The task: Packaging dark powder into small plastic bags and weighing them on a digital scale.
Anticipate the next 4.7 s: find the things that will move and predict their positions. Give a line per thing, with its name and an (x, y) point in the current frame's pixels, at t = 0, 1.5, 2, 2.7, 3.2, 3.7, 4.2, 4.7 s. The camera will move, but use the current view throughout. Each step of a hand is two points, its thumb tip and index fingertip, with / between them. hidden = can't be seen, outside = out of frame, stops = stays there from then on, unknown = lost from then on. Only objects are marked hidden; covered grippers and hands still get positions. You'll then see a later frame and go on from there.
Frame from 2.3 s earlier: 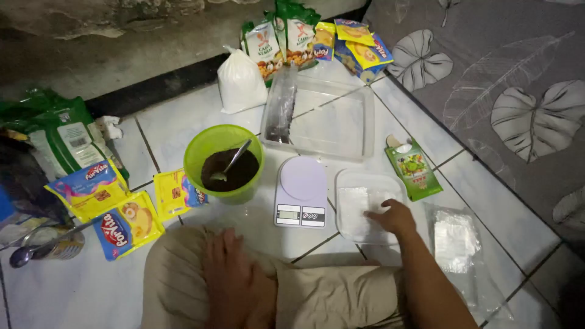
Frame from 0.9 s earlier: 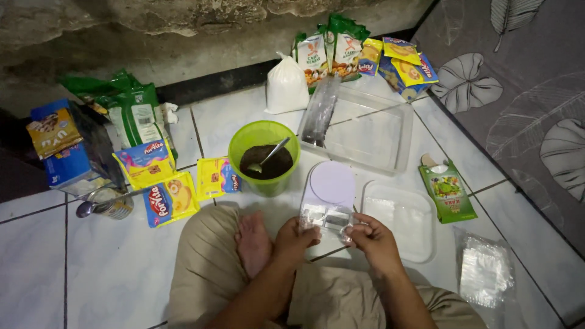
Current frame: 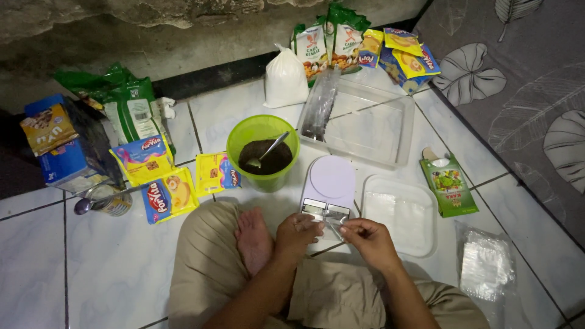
small clear plastic bag: (327, 224) (316, 209) (230, 145) (234, 145) (235, 145) (243, 147) (253, 149) (257, 149)
metal spoon: (268, 152) (268, 152) (269, 149) (283, 158) (283, 158) (284, 157) (300, 140) (292, 143)
left hand: (323, 225)/(313, 219) (305, 200)/(308, 200) (214, 136)/(210, 132) (212, 134)/(210, 130) (212, 133)/(209, 131) (215, 134)/(213, 132) (228, 133)/(228, 132) (233, 131)/(235, 132)
right hand: (342, 231)/(342, 227) (399, 200)/(368, 197) (273, 139)/(266, 137) (283, 143)/(284, 149) (255, 152)/(266, 155) (265, 142)/(271, 142) (284, 124)/(284, 127) (272, 126)/(280, 130)

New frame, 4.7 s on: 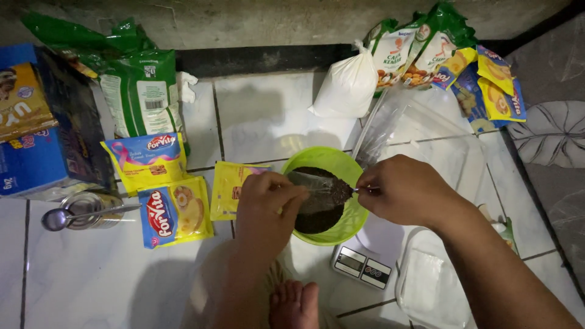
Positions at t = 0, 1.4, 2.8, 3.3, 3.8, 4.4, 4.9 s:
small clear plastic bag: (311, 192) (302, 200) (310, 199) (316, 197) (310, 194) (338, 207) (357, 207)
metal spoon: (354, 190) (320, 199) (371, 193) (334, 201) (339, 183) (326, 185) (326, 185)
left hand: (304, 189)/(305, 190) (289, 198)/(297, 197) (296, 197)/(301, 197) (303, 191)/(308, 190) (295, 190)/(295, 188) (330, 211)/(334, 207) (303, 193)/(293, 178)
right hand: (360, 193)/(364, 196) (327, 200)/(333, 206) (391, 201)/(383, 204) (352, 195)/(365, 204) (367, 185)/(366, 192) (350, 216)/(351, 184) (371, 206)/(344, 196)

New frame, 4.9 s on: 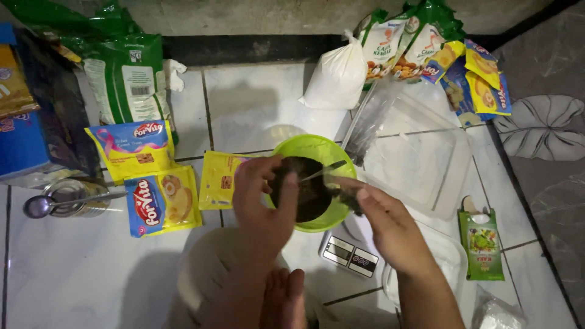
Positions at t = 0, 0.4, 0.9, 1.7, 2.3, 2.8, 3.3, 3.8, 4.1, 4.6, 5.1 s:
small clear plastic bag: (346, 195) (329, 205) (366, 200) (367, 216) (367, 216) (367, 216) (367, 216) (367, 216) (371, 216) (403, 236) (389, 248)
left hand: (290, 176)/(281, 162) (264, 165)/(262, 154) (260, 163)/(259, 152) (250, 155)/(258, 152) (241, 168)/(246, 162) (309, 291)/(302, 272) (306, 283)/(296, 287) (308, 285)/(300, 282) (307, 279)/(300, 276) (346, 298)/(354, 282) (378, 277)/(381, 267)
right hand: (358, 190)/(332, 181) (352, 196)/(328, 197) (403, 191)/(376, 187) (396, 222)/(398, 216) (404, 233)/(415, 224) (391, 321)/(386, 317) (386, 316)/(380, 307) (389, 293)/(386, 283) (397, 237)/(415, 227) (416, 244)/(414, 238) (401, 251)/(392, 231)

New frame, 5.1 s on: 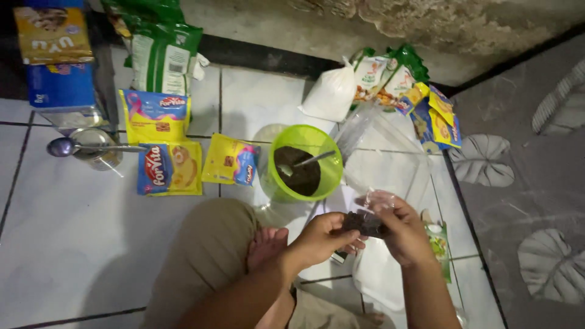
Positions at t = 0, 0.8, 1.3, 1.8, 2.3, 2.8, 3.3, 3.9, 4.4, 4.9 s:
small clear plastic bag: (366, 220) (340, 191) (336, 189) stops
left hand: (357, 234)/(360, 228) (343, 206)/(346, 208) stops
right hand: (377, 209)/(371, 196) (336, 170)/(327, 167) (335, 167)/(327, 166) (335, 168)/(327, 166) (339, 168)/(329, 165) (336, 167)/(328, 167) (338, 168)/(328, 169) (339, 169)/(328, 169) stops

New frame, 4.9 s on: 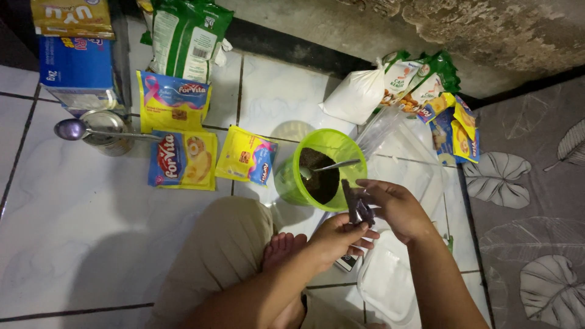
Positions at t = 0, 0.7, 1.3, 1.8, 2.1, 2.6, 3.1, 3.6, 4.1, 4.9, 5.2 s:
small clear plastic bag: (358, 206) (360, 210) (392, 272) (378, 227) (377, 229) (374, 227) (374, 227) (374, 227) (374, 227) (384, 220) (399, 180)
left hand: (368, 224)/(371, 224) (354, 224)/(355, 217) (355, 272)/(357, 249) (323, 299)/(338, 269) (317, 295)/(334, 272) (324, 289)/(339, 276) (328, 292)/(341, 277) (330, 292)/(344, 279) (330, 292)/(341, 279) (316, 298)/(325, 270) (328, 274)/(329, 267)
right hand: (370, 189)/(355, 184) (386, 217)/(371, 203) (415, 268)/(405, 261) (397, 233)/(392, 224) (400, 240)/(398, 233) (397, 242)/(395, 234) (395, 243)/(393, 237) (398, 245)/(394, 240) (396, 246)/(393, 240) (399, 223)/(395, 224) (414, 174)/(409, 178)

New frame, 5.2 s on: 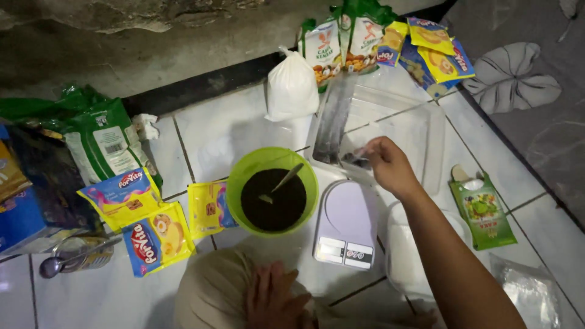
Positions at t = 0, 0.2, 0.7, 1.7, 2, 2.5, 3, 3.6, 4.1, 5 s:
small clear plastic bag: (358, 159) (336, 148) (331, 145) (331, 151) (330, 151) hidden hidden hidden hidden hidden
left hand: (309, 302)/(308, 294) (304, 293)/(297, 271) (306, 293)/(297, 273) (305, 290)/(300, 274) (304, 296)/(303, 275) outside/(316, 328) outside outside/(314, 323) outside/(315, 318) (287, 262)/(288, 251)
right hand: (370, 146)/(367, 152) (335, 139)/(337, 145) (342, 138)/(346, 129) (337, 161)/(346, 154) (341, 157)/(347, 151) (387, 205)/(368, 179) (380, 219)/(366, 189) (402, 220)/(396, 196) (457, 275)/(456, 276) (438, 267)/(435, 264)

